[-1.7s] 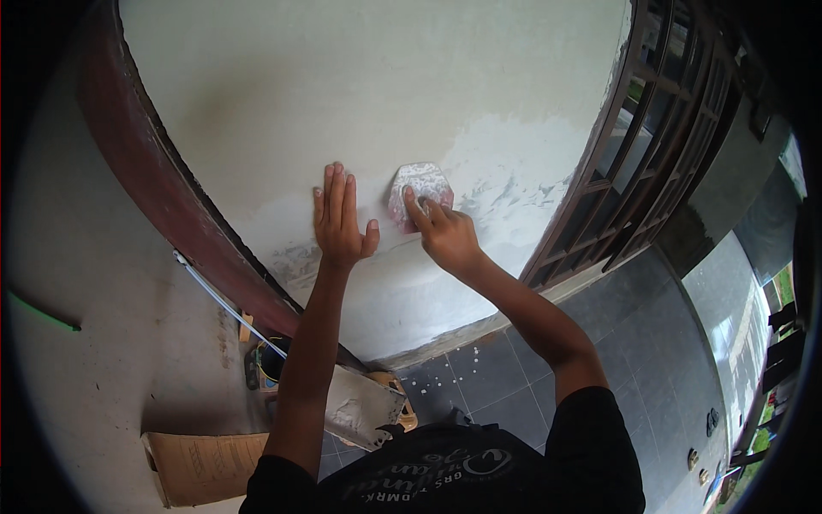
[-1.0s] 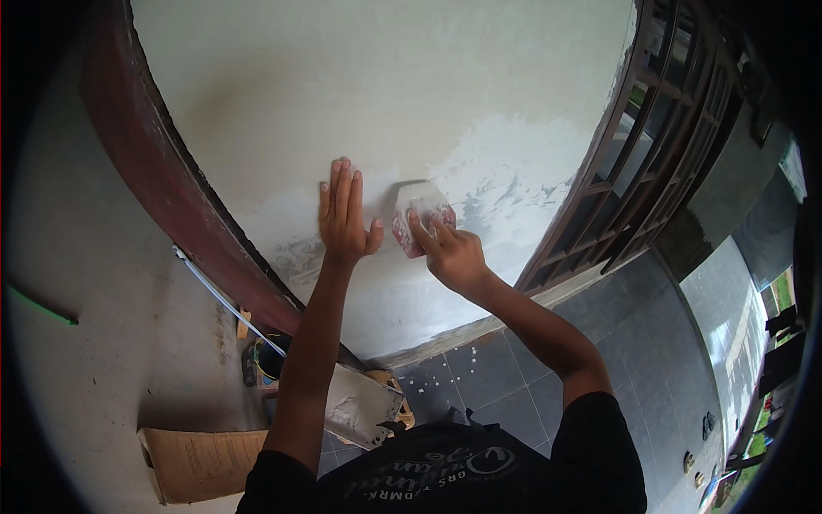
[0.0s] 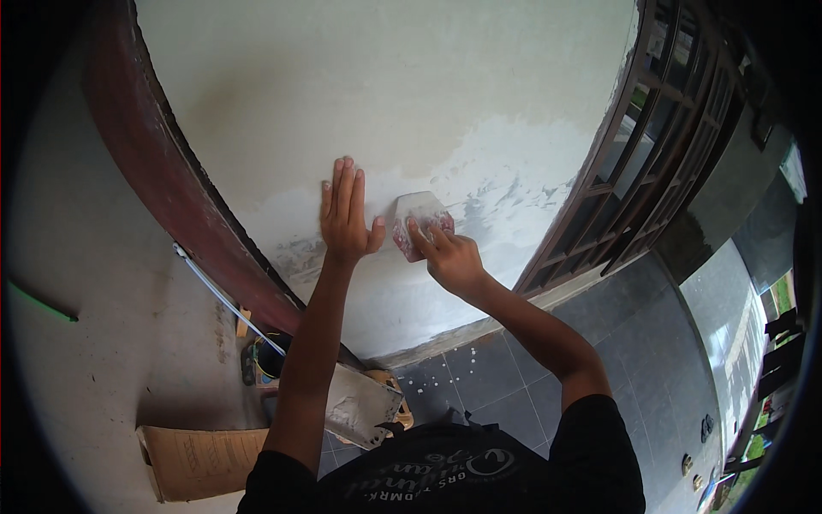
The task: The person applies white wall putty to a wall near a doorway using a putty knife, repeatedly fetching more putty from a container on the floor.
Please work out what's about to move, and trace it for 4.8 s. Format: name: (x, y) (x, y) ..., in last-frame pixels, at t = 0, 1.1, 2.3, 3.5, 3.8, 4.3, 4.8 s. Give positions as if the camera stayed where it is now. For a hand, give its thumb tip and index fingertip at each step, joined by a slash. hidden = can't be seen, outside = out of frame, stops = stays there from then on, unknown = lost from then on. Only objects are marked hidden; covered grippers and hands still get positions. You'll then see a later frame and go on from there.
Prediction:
red putty knife: (424, 227) (433, 227) (418, 171) (423, 186) (403, 294) (346, 371) (337, 401)
left hand: (376, 212)/(355, 169) (376, 213)/(353, 170) (369, 211)/(355, 169) (364, 236)/(342, 193) (332, 334)/(292, 299) (282, 416)/(256, 386) (275, 428)/(261, 402)
right hand: (431, 242)/(412, 213) (443, 243)/(423, 212) (431, 205)/(406, 170) (434, 213)/(412, 181) (401, 306)/(391, 283) (347, 372)/(341, 365) (338, 403)/(333, 397)

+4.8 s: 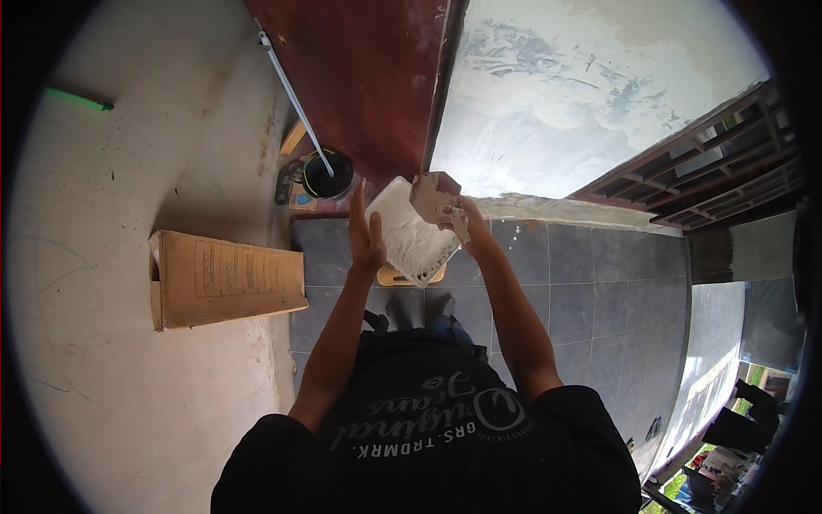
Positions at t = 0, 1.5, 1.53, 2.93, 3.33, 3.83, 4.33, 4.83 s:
red putty knife: (441, 204) (445, 248) (445, 250) (405, 259) (408, 251) (396, 254) (409, 250) (393, 255)
left hand: (375, 212)/(361, 181) (384, 245)/(374, 235) (384, 245)/(374, 235) (383, 262)/(369, 250) unknown
right hand: (443, 206)/(434, 200) (443, 257)/(451, 235) (442, 257)/(451, 236) (413, 268)/(410, 248) (414, 259)/(410, 240) (406, 261)/(400, 241) (413, 254)/(412, 240) (403, 259)/(397, 244)

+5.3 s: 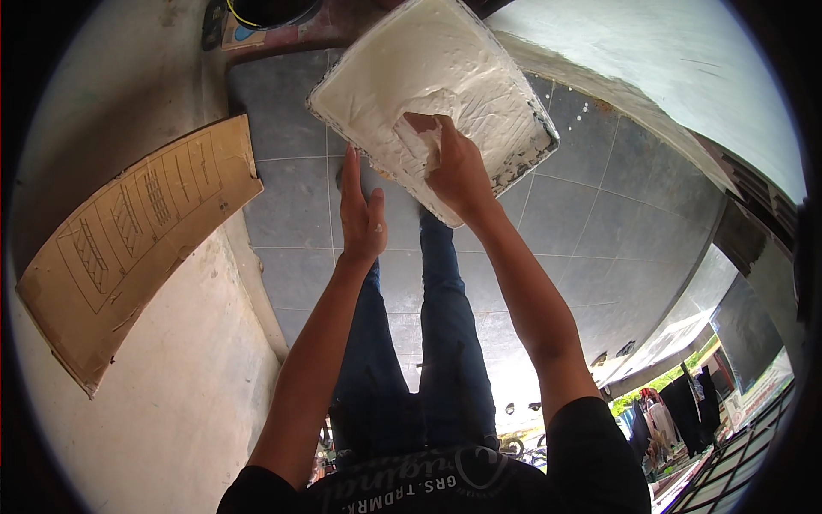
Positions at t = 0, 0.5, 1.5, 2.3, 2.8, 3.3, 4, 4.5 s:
red putty knife: (420, 140) (413, 151) (409, 144) (491, 152) (572, 203) (675, 282) hidden hidden
left hand: (378, 188)/(350, 149) (380, 189)/(352, 148) (378, 186)/(349, 146) (359, 185)/(330, 133) (458, 432)/(359, 187) unknown
right hand: (437, 157)/(436, 118) (432, 172)/(422, 128) (430, 159)/(416, 115) (493, 163)/(491, 125) (585, 224)/(578, 161) (696, 301)/(696, 252) unknown

